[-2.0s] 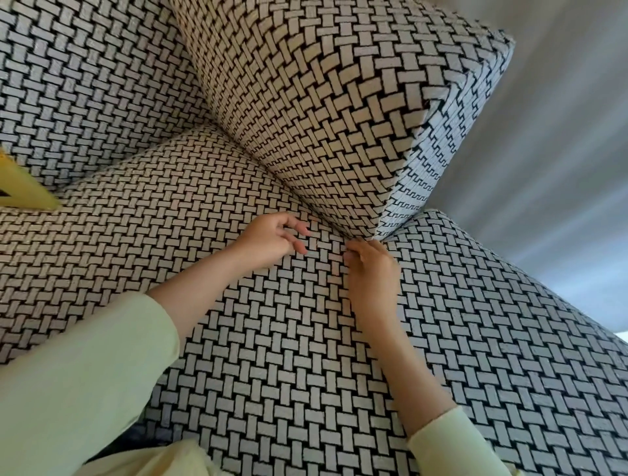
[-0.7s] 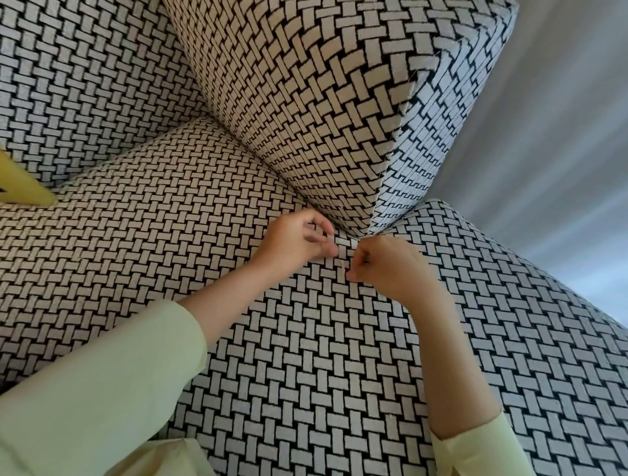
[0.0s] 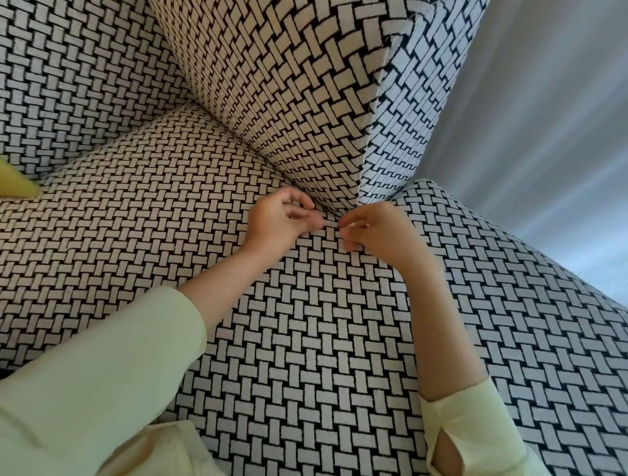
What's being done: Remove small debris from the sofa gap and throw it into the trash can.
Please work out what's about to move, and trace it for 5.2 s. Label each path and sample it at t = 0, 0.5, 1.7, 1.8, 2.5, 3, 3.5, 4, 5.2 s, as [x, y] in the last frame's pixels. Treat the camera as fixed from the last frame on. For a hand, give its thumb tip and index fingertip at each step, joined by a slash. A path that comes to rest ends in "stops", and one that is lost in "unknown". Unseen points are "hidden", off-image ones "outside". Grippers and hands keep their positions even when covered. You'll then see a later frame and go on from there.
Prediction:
small white debris scraps: [355, 226] hidden [343, 231] [347, 235] [352, 230] [356, 226] [345, 232] hidden hidden
left hand: [328, 222]/[316, 206] [326, 224]/[316, 214] [299, 199]/[295, 189] [299, 213]/[296, 202] [318, 204]/[309, 189] [326, 243]/[312, 224] [319, 209]/[292, 197] [309, 182]/[313, 173] [260, 196]/[269, 197]
right hand: [343, 226]/[335, 225] [342, 220]/[333, 228] [325, 211]/[320, 193] [328, 215]/[322, 197] [334, 208]/[328, 201] [329, 208]/[332, 195] [338, 213]/[335, 202] [335, 206]/[334, 199] [360, 226]/[362, 232]

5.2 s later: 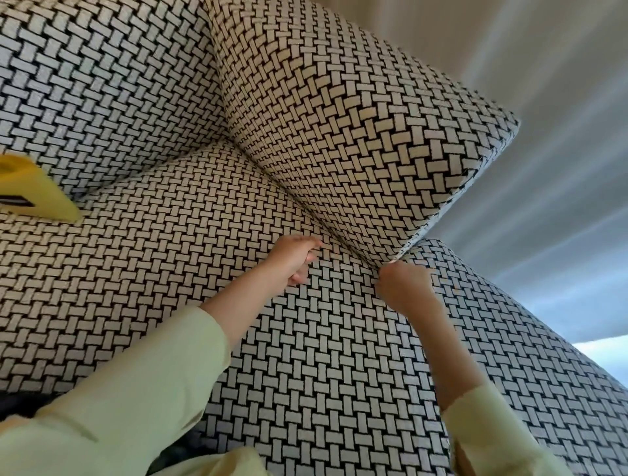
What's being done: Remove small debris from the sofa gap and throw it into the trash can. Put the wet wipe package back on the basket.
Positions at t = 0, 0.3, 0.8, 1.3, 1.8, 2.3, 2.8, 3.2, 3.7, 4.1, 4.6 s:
left hand: [312, 244]/[324, 246] [291, 239]/[306, 239] [270, 224]/[277, 223] [180, 196]/[196, 192] outside outside outside outside outside outside outside
right hand: [391, 274]/[388, 278] [349, 254]/[348, 247] [316, 219]/[316, 221] [292, 211]/[297, 213] outside outside outside outside outside outside outside

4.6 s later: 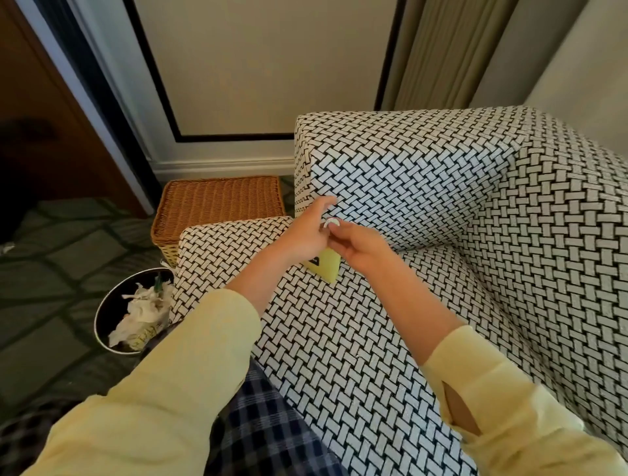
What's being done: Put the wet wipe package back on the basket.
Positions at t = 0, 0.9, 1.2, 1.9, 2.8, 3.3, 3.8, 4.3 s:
yellow wet wipe package: [325, 263] [319, 253] [320, 258] [315, 262] [288, 264] [272, 240] [232, 217] [231, 211]
left hand: [331, 228]/[340, 197] [314, 247]/[318, 240] [338, 249]/[336, 251] [291, 232]/[284, 237] [273, 226]/[254, 224] [261, 247]/[262, 242] [219, 220]/[217, 222] [215, 211]/[208, 210]
right hand: [327, 229]/[325, 224] [331, 235]/[319, 218] [319, 263]/[324, 251] [334, 259]/[333, 260] [301, 251]/[299, 256] [263, 240]/[266, 237] [244, 212]/[251, 209] [243, 203]/[241, 203]

